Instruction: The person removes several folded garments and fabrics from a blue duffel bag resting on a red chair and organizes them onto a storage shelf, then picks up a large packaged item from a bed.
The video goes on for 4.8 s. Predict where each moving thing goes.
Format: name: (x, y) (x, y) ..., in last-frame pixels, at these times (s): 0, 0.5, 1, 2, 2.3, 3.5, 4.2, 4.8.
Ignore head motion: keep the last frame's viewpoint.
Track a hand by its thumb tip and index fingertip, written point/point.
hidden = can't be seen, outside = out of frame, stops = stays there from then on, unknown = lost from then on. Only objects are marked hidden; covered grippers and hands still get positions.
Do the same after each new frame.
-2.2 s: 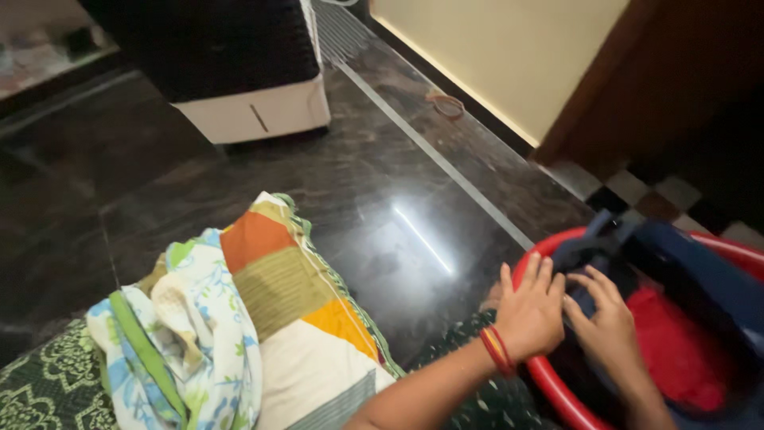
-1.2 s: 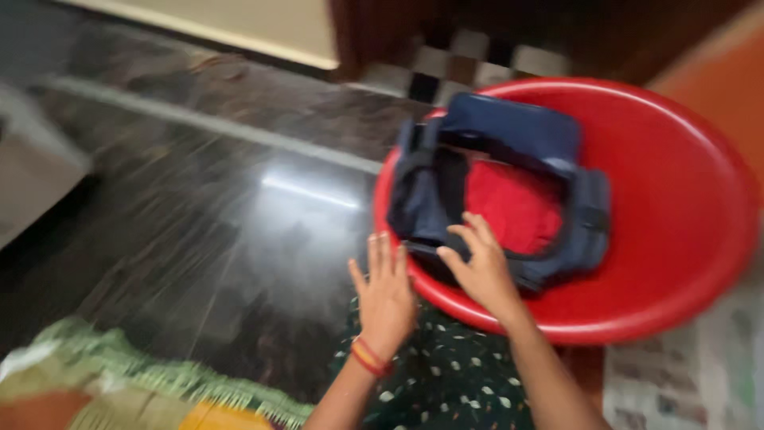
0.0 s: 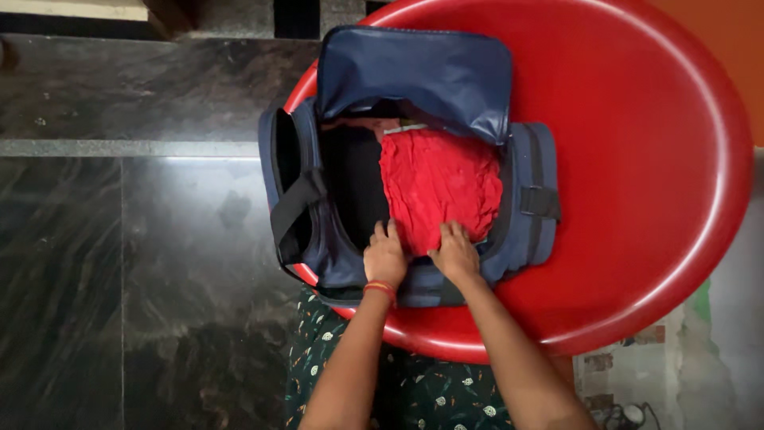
red folded garment: (439, 186) (437, 179) (450, 169) (409, 268) (492, 353) outside outside outside
left hand: (406, 254)/(390, 220) (406, 242)/(404, 210) (403, 228)/(387, 203) (407, 263)/(414, 259) (507, 353)/(502, 306) outside outside outside
right hand: (428, 250)/(439, 225) (412, 234)/(414, 200) (457, 185)/(462, 182) (421, 335)/(422, 305) (570, 353)/(544, 308) outside outside outside

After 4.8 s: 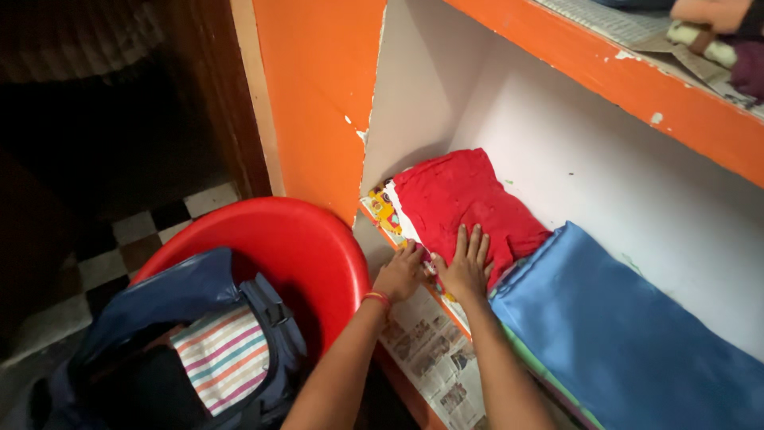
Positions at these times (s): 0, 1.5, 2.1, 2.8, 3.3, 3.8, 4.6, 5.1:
left hand: (427, 277)/(421, 250) (316, 396)/(314, 382) (257, 404)/(250, 386) (259, 403)/(255, 400) (254, 413)/(251, 413) (254, 414)/(248, 414) (272, 426)/(270, 411) (281, 429)/(281, 406)
right hand: (434, 258)/(465, 227) (330, 393)/(342, 370) (269, 390)/(266, 367) (267, 401)/(269, 384) (267, 411)/(267, 398) (270, 408)/(270, 401) (280, 414)/(271, 401) (276, 427)/(277, 402)

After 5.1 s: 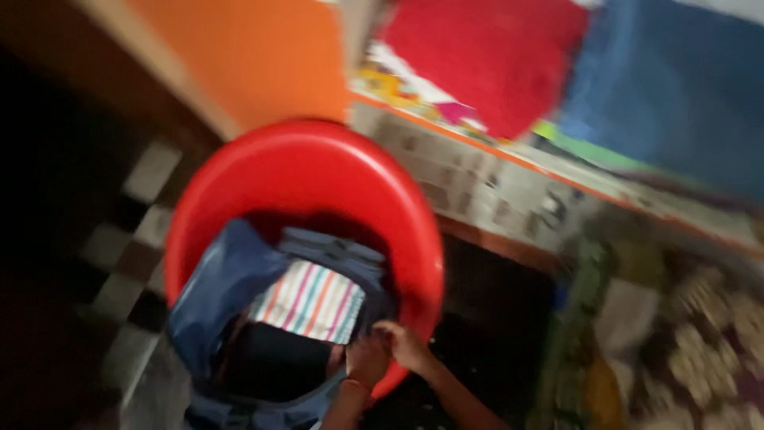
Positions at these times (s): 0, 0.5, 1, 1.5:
folded maroon floral blanket bundle: (692, 352) (754, 394) outside outside
left hand: (388, 348)/(375, 333) (549, 401)/(539, 383) (579, 387)/(554, 378) (579, 411)/(577, 402)
right hand: (385, 351)/(373, 334) (524, 428)/(517, 423) outside outside

